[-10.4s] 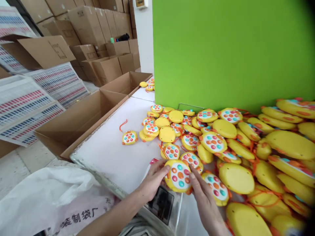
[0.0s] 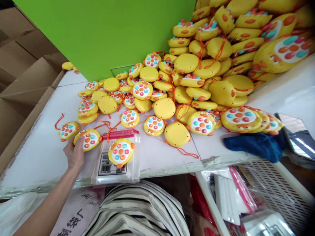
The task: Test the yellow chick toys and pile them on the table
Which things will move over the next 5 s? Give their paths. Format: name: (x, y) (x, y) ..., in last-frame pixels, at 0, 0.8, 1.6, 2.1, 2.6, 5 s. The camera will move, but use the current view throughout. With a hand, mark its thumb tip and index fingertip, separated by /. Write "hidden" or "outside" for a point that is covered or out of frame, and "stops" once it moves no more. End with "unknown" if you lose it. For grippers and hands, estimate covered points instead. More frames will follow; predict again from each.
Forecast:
yellow chick toy: hidden (78, 146) (41, 141) (30, 148) stops
yellow chick toy: (87, 109) (87, 109) (87, 109) (73, 119) (88, 135) (57, 147)
yellow chick toy: (87, 119) (87, 119) (87, 119) (87, 119) (87, 119) (104, 134)

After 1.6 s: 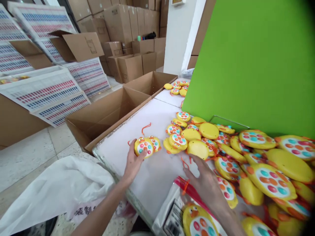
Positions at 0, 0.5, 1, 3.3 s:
yellow chick toy: (143, 147) (136, 147) stops
yellow chick toy: (178, 141) (179, 153) (189, 187) (154, 166)
yellow chick toy: (171, 147) (171, 147) (171, 147) (195, 191)
left hand: (147, 149)/(138, 140) (154, 148)/(160, 150) (189, 178)/(190, 173) unknown
right hand: (187, 167)/(189, 155) (189, 162)/(180, 148) (200, 193)/(200, 178) (211, 188)/(202, 179)

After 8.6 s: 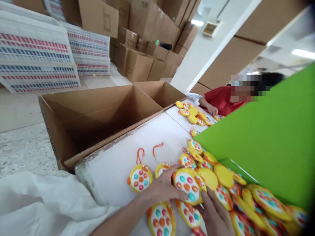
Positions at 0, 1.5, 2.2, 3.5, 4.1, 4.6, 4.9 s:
yellow chick toy: (188, 186) (177, 157) stops
yellow chick toy: (208, 178) (213, 181) outside (203, 150) stops
yellow chick toy: (194, 155) (194, 155) (194, 155) (201, 154) (229, 225) outside outside
left hand: (190, 204)/(184, 169) (181, 152)/(176, 148) (233, 222)/(204, 196) (185, 178)/(180, 164) (210, 204)/(194, 187) (229, 227)/(212, 208) (226, 230)/(206, 200)
right hand: (203, 197)/(200, 185) (202, 183)/(209, 169) outside/(236, 215) (202, 159)/(199, 152) (232, 217)/(216, 199) outside/(227, 218) outside/(225, 218)

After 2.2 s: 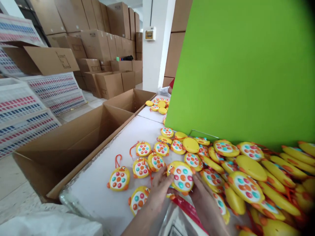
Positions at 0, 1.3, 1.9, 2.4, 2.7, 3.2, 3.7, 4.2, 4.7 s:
yellow chick toy: (181, 177) (146, 134) stops
yellow chick toy: (164, 140) (163, 137) (171, 176) (176, 182) (176, 183) (144, 155) (148, 141) stops
yellow chick toy: (161, 148) (161, 148) (161, 148) (161, 148) (161, 148) (161, 148) (164, 149) (172, 168) (177, 178)
left hand: (175, 173)/(168, 167) (148, 161)/(146, 152) (164, 170)/(161, 164) (172, 178)/(168, 172) (171, 181)/(166, 169) (147, 157)/(140, 150) (146, 161)/(147, 159) (167, 173)/(160, 159) (174, 182)/(168, 168)
right hand: (193, 174)/(186, 169) (166, 140)/(164, 136) (179, 171)/(176, 165) (183, 181)/(180, 174) (185, 179)/(180, 175) (174, 165)/(173, 161) (169, 150)/(166, 148) (182, 171)/(182, 163) (185, 176)/(182, 168)

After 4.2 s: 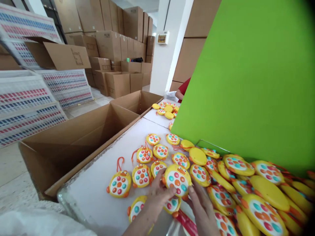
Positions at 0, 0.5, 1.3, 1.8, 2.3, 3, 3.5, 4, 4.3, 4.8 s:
yellow chick toy: (177, 180) (183, 193) (156, 159) (156, 155) stops
yellow chick toy: (181, 161) (181, 161) (180, 163) (177, 177) (189, 194) (183, 196) (179, 195) (175, 190) (159, 167) (173, 175)
left hand: (174, 186)/(165, 168) (181, 199)/(174, 180) (154, 166)/(158, 166) (181, 183)/(167, 165) (192, 205)/(177, 176) (176, 187)/(173, 180) (170, 188)/(169, 179) (178, 198)/(166, 174) (161, 171)/(147, 161) (164, 187)/(157, 171)
right hand: (190, 186)/(189, 175) (194, 193)/(189, 181) (187, 162)/(184, 157) (190, 181)/(185, 174) (197, 196)/(200, 185) (193, 201)/(191, 184) (188, 193)/(184, 183) (181, 187)/(177, 181) (187, 160)/(197, 153) (201, 160)/(200, 153)

